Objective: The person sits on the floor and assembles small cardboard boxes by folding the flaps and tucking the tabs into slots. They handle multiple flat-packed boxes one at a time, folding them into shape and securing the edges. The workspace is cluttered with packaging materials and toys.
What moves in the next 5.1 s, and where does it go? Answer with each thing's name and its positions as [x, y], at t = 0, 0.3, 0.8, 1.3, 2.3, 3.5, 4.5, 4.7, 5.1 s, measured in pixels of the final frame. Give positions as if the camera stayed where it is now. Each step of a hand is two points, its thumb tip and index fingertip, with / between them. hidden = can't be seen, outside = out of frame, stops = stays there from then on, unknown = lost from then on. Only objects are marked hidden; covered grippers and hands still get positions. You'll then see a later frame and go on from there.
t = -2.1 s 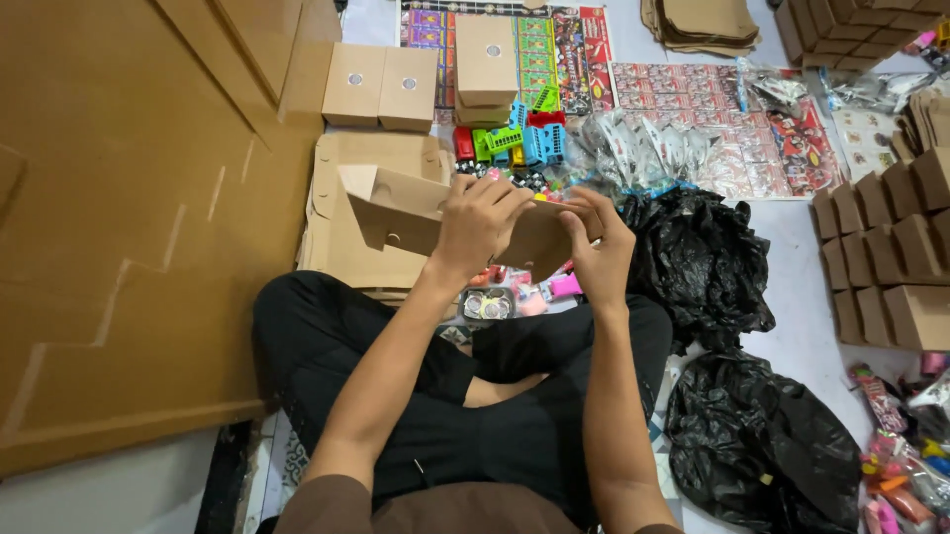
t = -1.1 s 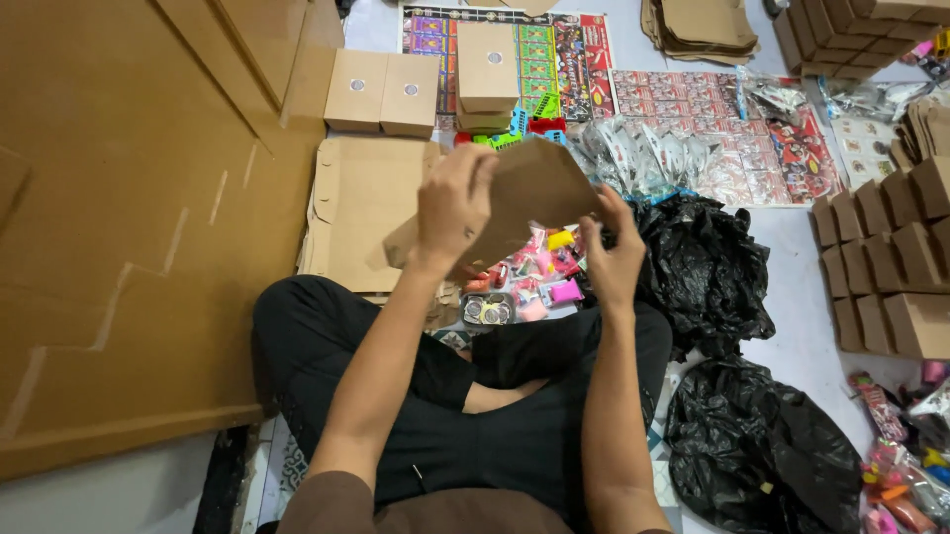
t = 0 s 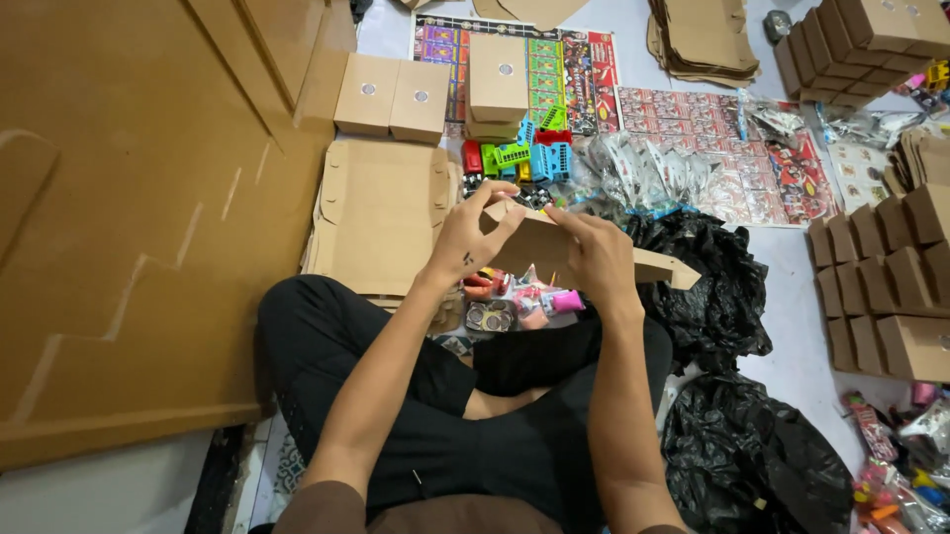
brown cardboard folding box: [564, 249] [556, 262] [535, 270] [537, 273] [529, 254] [541, 259] [527, 261] [511, 246] [493, 234]
left hand: [523, 214]/[517, 192] [517, 219]/[521, 187] [512, 210]/[527, 208] [505, 215]/[512, 216] [523, 231]/[523, 227] [547, 230]/[543, 224] [540, 235]/[533, 224] [540, 230]/[534, 229] [525, 228]/[525, 222]
right hand: [578, 235]/[548, 213] [567, 229]/[544, 208] [532, 223]/[534, 231] [520, 231]/[522, 220] [531, 235]/[534, 232] [551, 236]/[549, 233] [546, 234]/[551, 238] [544, 239]/[545, 235] [551, 237]/[551, 237]

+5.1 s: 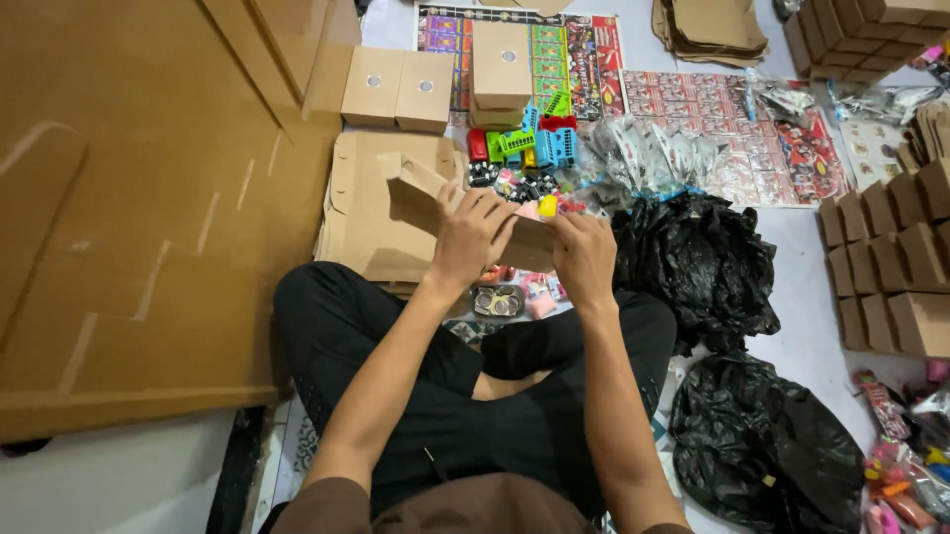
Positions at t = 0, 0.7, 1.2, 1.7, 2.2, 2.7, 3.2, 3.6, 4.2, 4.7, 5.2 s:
brown cardboard folding box: [487, 223] [472, 231] [478, 237] [516, 238] [543, 237] [508, 259] [489, 232] [493, 227] [498, 228] [511, 219] [497, 220]
left hand: [518, 215]/[518, 210] [530, 218]/[539, 209] [530, 213]/[543, 202] [551, 205]/[561, 196] [487, 184]/[485, 155] [455, 213]/[452, 187] [452, 203]/[413, 164] [412, 196]/[396, 173] [428, 189]/[419, 149] [460, 186]/[465, 147] [430, 176]/[378, 149]
right hand: [545, 224]/[544, 224] [554, 218]/[553, 213] [582, 213]/[572, 215] [584, 217]/[612, 188] [616, 220]/[622, 193] [565, 184]/[569, 160] [549, 193]/[558, 169] [582, 188]/[576, 181] [588, 205]/[579, 186] [588, 180]/[588, 155] [554, 229]/[567, 196]

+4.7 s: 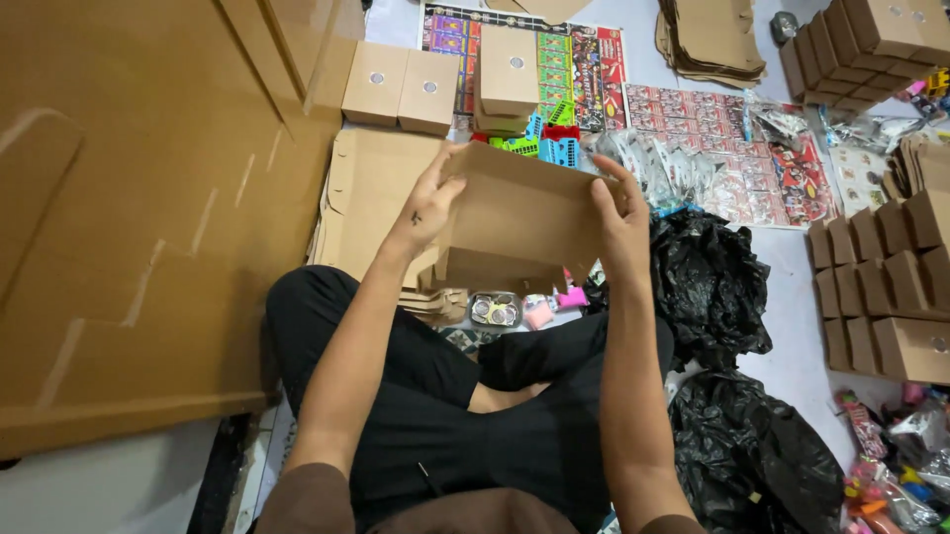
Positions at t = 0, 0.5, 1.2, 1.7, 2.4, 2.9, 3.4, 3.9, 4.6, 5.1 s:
brown cardboard folding box: [517, 220] [500, 221] [500, 283] [507, 277] [485, 272] [481, 273] [477, 275] [481, 272] [482, 258] [475, 201]
left hand: [466, 185]/[474, 146] [435, 174]/[383, 144] [439, 208]/[456, 201] [518, 237]/[521, 223] [542, 249]/[533, 242] [537, 254]/[535, 248] [540, 255]/[537, 251] [543, 256]/[545, 253] [550, 240]/[548, 231] [556, 223]/[560, 218]
right hand: [595, 185]/[596, 160] [557, 232]/[570, 201] [591, 251]/[571, 224] [567, 250]/[577, 236] [537, 255]/[550, 246] [544, 253]/[546, 250] [543, 256]/[545, 253] [546, 255]/[549, 256] [555, 240]/[559, 240] [559, 228]/[560, 229]

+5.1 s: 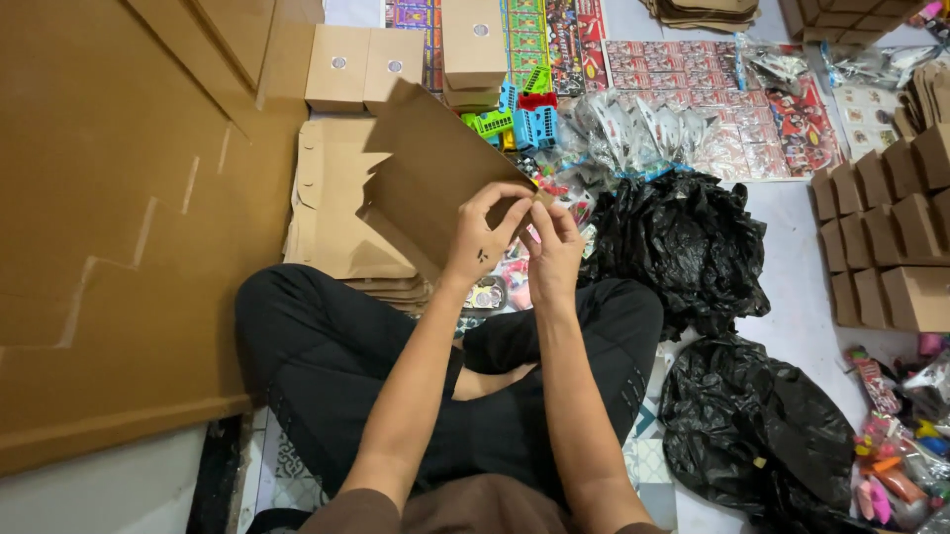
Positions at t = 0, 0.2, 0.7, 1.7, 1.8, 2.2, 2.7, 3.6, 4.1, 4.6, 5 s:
brown cardboard folding box: [442, 185] [437, 210] [441, 220] [428, 226] [428, 225] [423, 226] [425, 228] [426, 232] [432, 233] [434, 229] [440, 226]
left hand: [529, 201]/[532, 196] [520, 225]/[525, 219] [509, 239]/[510, 232] [492, 241]/[497, 237] [490, 241]/[494, 238] [483, 239]/[490, 236] [489, 240]/[494, 236] [486, 240]/[492, 240] [492, 242]/[497, 241] [518, 267]/[519, 250] [520, 257]/[522, 251]
right hand: [536, 205]/[538, 206] [527, 224]/[531, 227] [514, 238]/[519, 239] [500, 243]/[505, 240] [501, 243]/[502, 240] [498, 245]/[501, 241] [502, 244]/[504, 240] [501, 245]/[512, 230] [503, 244]/[520, 221] [521, 240]/[523, 231] [525, 239]/[533, 231]

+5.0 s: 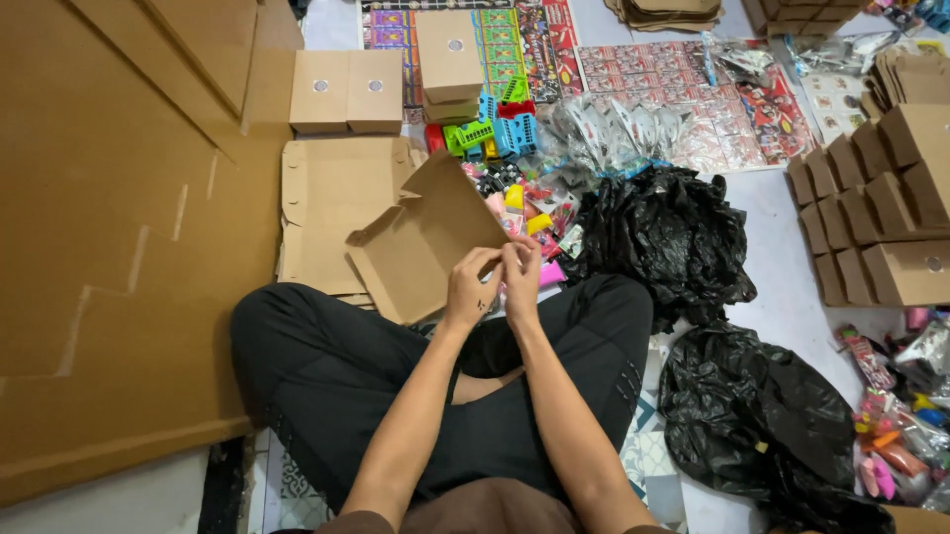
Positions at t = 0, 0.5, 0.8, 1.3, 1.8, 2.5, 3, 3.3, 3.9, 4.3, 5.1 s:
brown cardboard folding box: [425, 237] [490, 225] [463, 241] [460, 252] [463, 239] [473, 255] [495, 261] [492, 266] [490, 266] [489, 260] [469, 239]
left hand: [504, 263]/[506, 257] [378, 198]/[394, 160] [405, 207]/[400, 181] [415, 232]/[408, 204] [453, 253]/[421, 205] [454, 225]/[453, 222] [463, 240]/[463, 235] [458, 236]/[455, 239] [463, 239]/[459, 242] [455, 240]/[460, 235] [451, 244]/[443, 217]
right hand: [509, 245]/[516, 237] [567, 179]/[560, 171] [515, 186]/[518, 168] [422, 226]/[419, 213] [439, 222]/[424, 189] [489, 225]/[515, 218] [486, 237]/[491, 229] [480, 239]/[484, 231] [473, 239]/[478, 231] [483, 237]/[480, 227] [466, 239]/[463, 235]

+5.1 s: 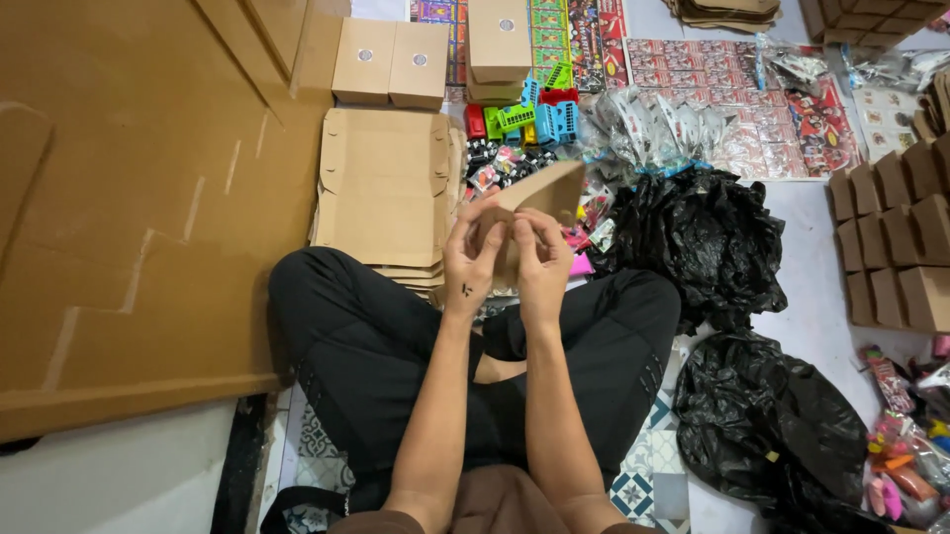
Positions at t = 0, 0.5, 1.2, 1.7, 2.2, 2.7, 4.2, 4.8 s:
brown cardboard folding box: [522, 223] [523, 206] [485, 197] [466, 186] [461, 184] [462, 186] [456, 193] [455, 194]
left hand: [505, 226]/[500, 198] [514, 257]/[503, 199] [416, 154]/[375, 136] [517, 265]/[512, 246] [504, 256]/[498, 250] [500, 248]/[496, 245] stops
right hand: [519, 222]/[517, 218] [508, 231]/[509, 225] [554, 243]/[555, 234] [527, 234]/[517, 241] [518, 240]/[511, 243] [511, 248]/[510, 250] stops

